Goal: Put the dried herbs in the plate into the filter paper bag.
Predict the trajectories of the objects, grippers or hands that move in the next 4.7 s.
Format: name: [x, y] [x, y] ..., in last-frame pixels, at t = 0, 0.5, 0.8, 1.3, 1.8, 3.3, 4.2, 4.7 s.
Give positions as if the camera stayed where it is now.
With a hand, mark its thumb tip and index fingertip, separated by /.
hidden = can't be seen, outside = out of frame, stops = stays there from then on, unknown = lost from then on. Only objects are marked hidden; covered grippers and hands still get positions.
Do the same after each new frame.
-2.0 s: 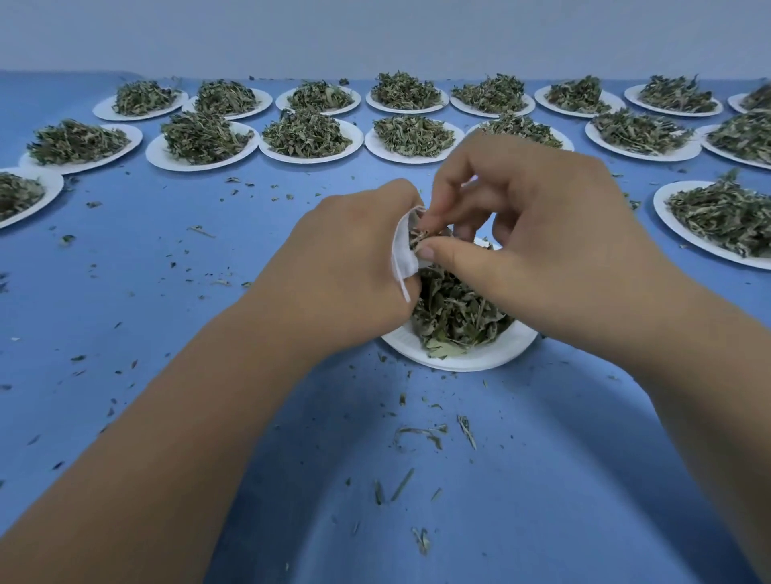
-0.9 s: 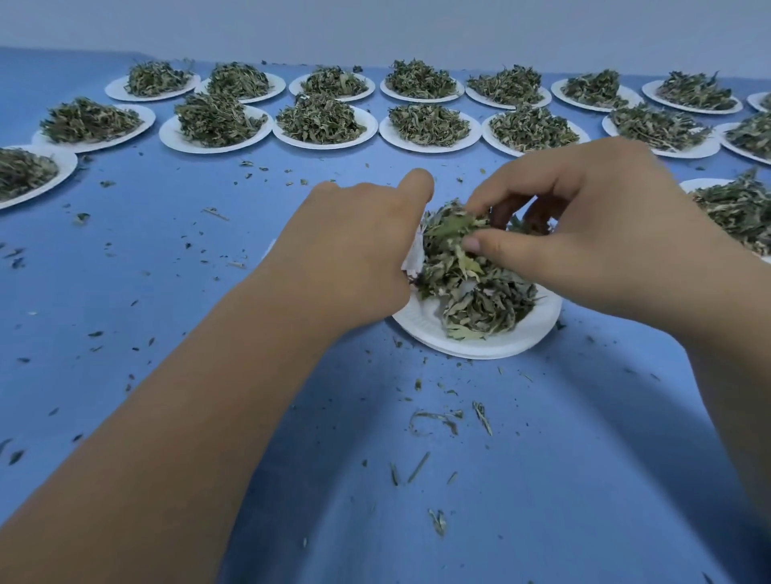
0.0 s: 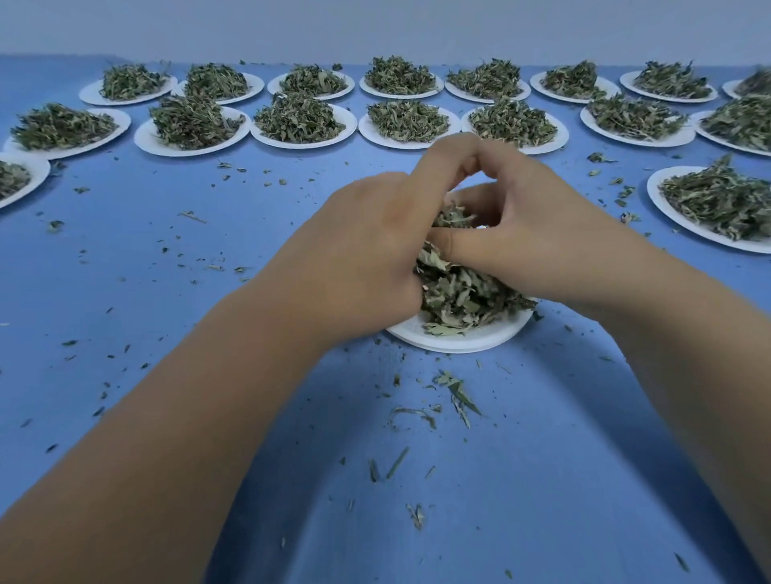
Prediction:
white filter paper bag: [401, 237] [392, 222] [394, 208] [400, 187] [423, 191] [412, 195] [379, 232] [343, 211]
bunch of dried green herbs: [464, 287] [462, 269] [456, 272] [450, 278] [453, 279] [452, 288] [455, 290] [445, 274]
left hand: [391, 261]/[472, 147] [394, 251]/[440, 143] [412, 229]/[422, 195] [396, 229]/[405, 203] [396, 238]/[417, 211] [393, 228]/[408, 203] [379, 259]/[410, 156] [357, 239]/[361, 180]
right hand: [414, 238]/[434, 196] [421, 204]/[440, 181] [412, 213]/[428, 197] [419, 247]/[417, 206] [440, 234]/[445, 212] [410, 217]/[432, 199] [404, 215]/[409, 200] [446, 324]/[418, 251]

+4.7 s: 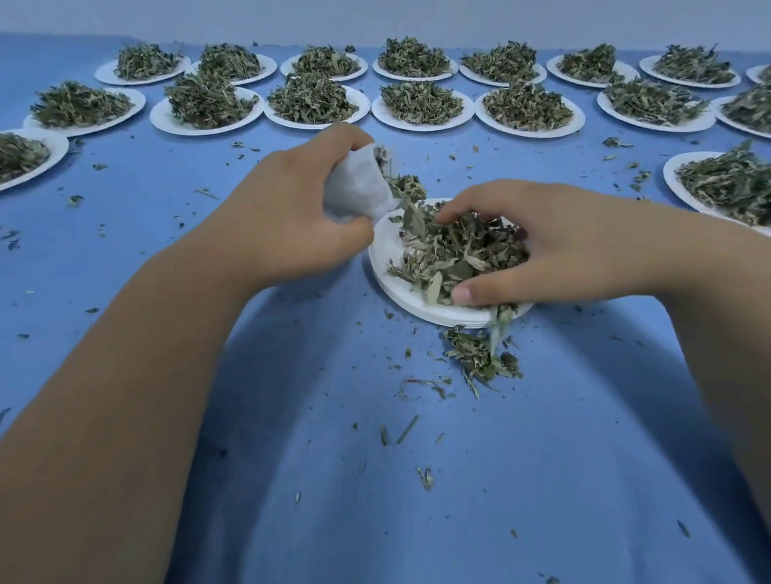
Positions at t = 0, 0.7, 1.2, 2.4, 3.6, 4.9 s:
white filter paper bag: [358, 187] [405, 224] [405, 217] [424, 226] [444, 159] [436, 165]
left hand: [371, 214]/[376, 155] [414, 247]/[422, 182] [414, 238]/[423, 178] [416, 247]/[465, 143] [445, 215]/[442, 180] [417, 200]/[425, 185]
right hand: [458, 298]/[431, 227] [440, 228]/[454, 167] [422, 223]/[436, 211] [451, 228]/[454, 190] [456, 203]/[467, 189] [448, 195]/[454, 187]

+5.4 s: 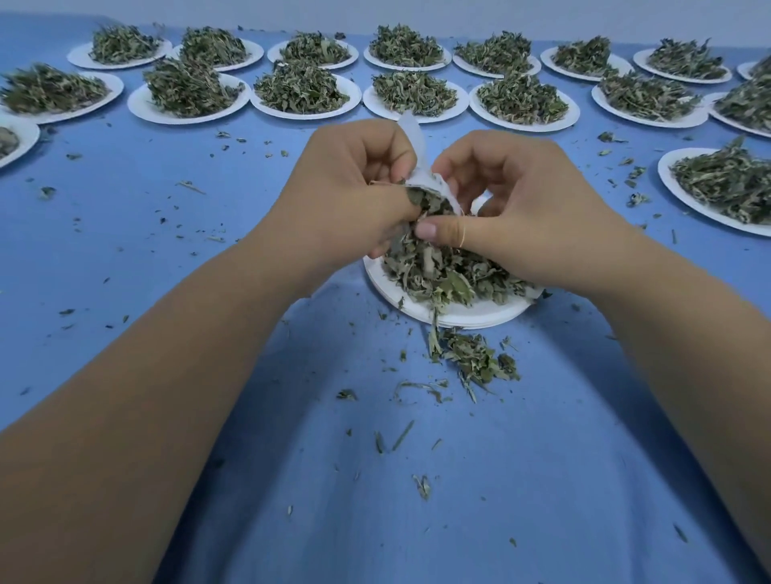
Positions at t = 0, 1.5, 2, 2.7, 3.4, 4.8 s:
white filter paper bag: [422, 169] [432, 172] [439, 161] [454, 185] [437, 185] [418, 193]
bunch of dried green herbs: [449, 259] [458, 265] [458, 261] [469, 227] [469, 227] [450, 237]
left hand: [414, 208]/[398, 190] [395, 202]/[392, 191] [422, 201]/[427, 174] [403, 220]/[441, 196] [377, 270]/[414, 274] [388, 212]/[439, 174]
right hand: [415, 227]/[429, 182] [439, 198]/[427, 161] [446, 189]/[451, 159] [496, 364]/[415, 328] [488, 353]/[449, 363] [424, 262]/[449, 215]

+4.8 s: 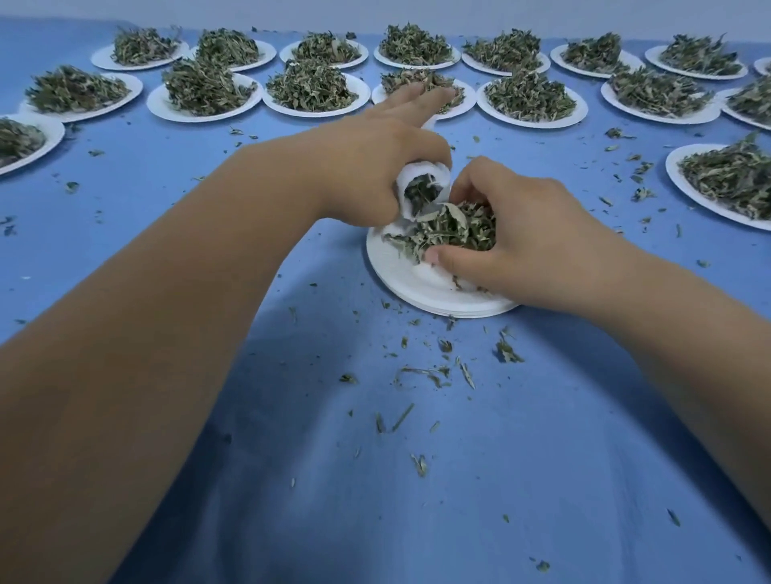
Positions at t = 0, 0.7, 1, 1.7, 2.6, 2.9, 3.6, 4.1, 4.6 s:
white filter paper bag: [423, 187] [376, 192] [374, 181] [416, 200] [421, 204] [435, 205] [423, 185] [433, 185] [418, 180]
bunch of dried green herbs: [453, 230] [435, 234] [474, 189] [472, 194] [472, 222] [481, 200] [446, 214] [439, 214] [432, 209]
left hand: [393, 206]/[443, 169] [366, 222]/[379, 172] [370, 211]/[386, 165] [418, 230]/[392, 211] [409, 227]/[399, 211] [426, 226]/[414, 208] [431, 217]/[426, 188] [438, 222]/[446, 180] [431, 218]/[421, 187]
right hand: [427, 254]/[452, 208] [409, 245]/[406, 223] [444, 196]/[445, 195] [433, 211]/[431, 190] [464, 237]/[456, 204] [466, 203]/[478, 172] [457, 213]/[444, 185] [444, 202]/[486, 186] [457, 205]/[442, 186]

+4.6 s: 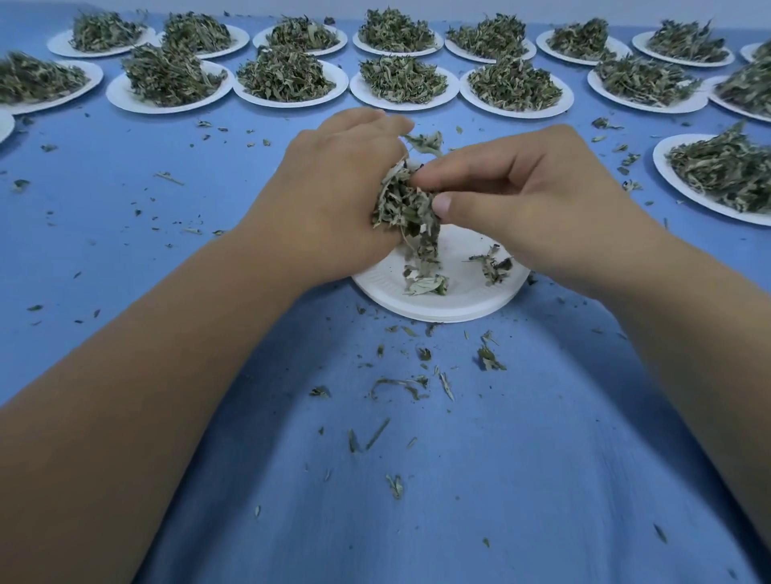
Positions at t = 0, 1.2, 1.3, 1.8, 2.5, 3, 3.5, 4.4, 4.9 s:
white filter paper bag: [393, 176] [416, 132] [423, 134] [446, 167] [417, 155] [418, 166] [417, 177] [407, 172] [399, 158]
bunch of dried green herbs: [407, 207] [441, 211] [440, 208] [455, 233] [420, 201] [433, 276] stops
left hand: [408, 217]/[399, 182] [415, 181]/[404, 175] [414, 184]/[410, 178] [435, 206]/[426, 206] [402, 179]/[399, 137] [377, 196]/[385, 184] [398, 180]/[401, 173] [407, 178]/[398, 174] [382, 143]/[389, 144]
right hand: [434, 203]/[417, 182] [448, 197]/[448, 171] [446, 198]/[447, 176] [465, 195]/[469, 193] [433, 194]/[433, 179] [428, 208]/[429, 195] [403, 227]/[421, 192] [416, 200]/[429, 173] [399, 214]/[411, 208]

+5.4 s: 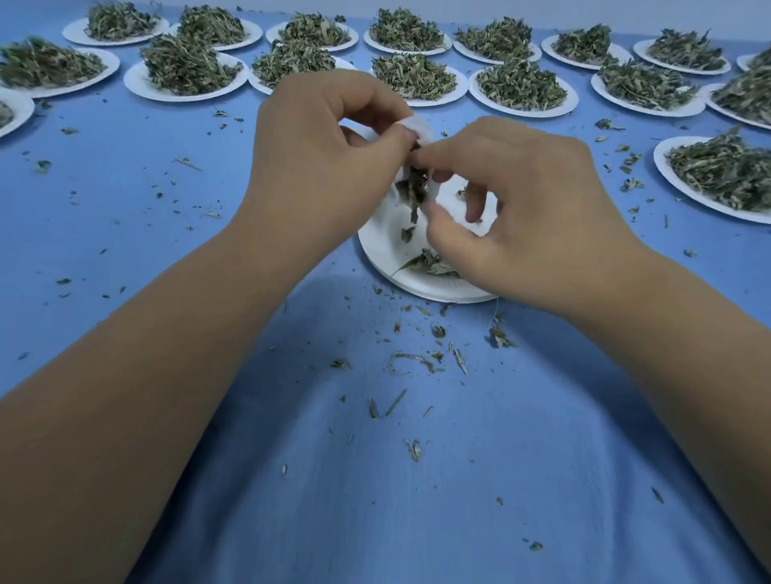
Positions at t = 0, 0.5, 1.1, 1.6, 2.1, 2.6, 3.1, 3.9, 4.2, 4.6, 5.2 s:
white filter paper bag: [417, 142] [433, 144] [419, 155] [435, 165] [448, 183] [435, 182] [401, 158] [391, 151] [389, 152] [386, 145] [374, 141]
left hand: [413, 124]/[420, 126] [417, 163]/[435, 124] [414, 191]/[439, 145] [413, 200]/[450, 130] [435, 223]/[481, 163] [403, 180]/[470, 108] [390, 186]/[400, 133] [377, 178]/[373, 143] [372, 175]/[371, 145] [362, 176]/[350, 154] [351, 173]/[336, 152]
right hand: [432, 202]/[413, 171] [444, 187]/[424, 187] [451, 178]/[425, 166] [426, 189]/[466, 136] [454, 203]/[449, 174] [445, 178]/[445, 159] [425, 146]/[426, 148] [421, 123]/[404, 124] [411, 148]/[402, 126] [423, 138]/[416, 114] [461, 157]/[439, 142]

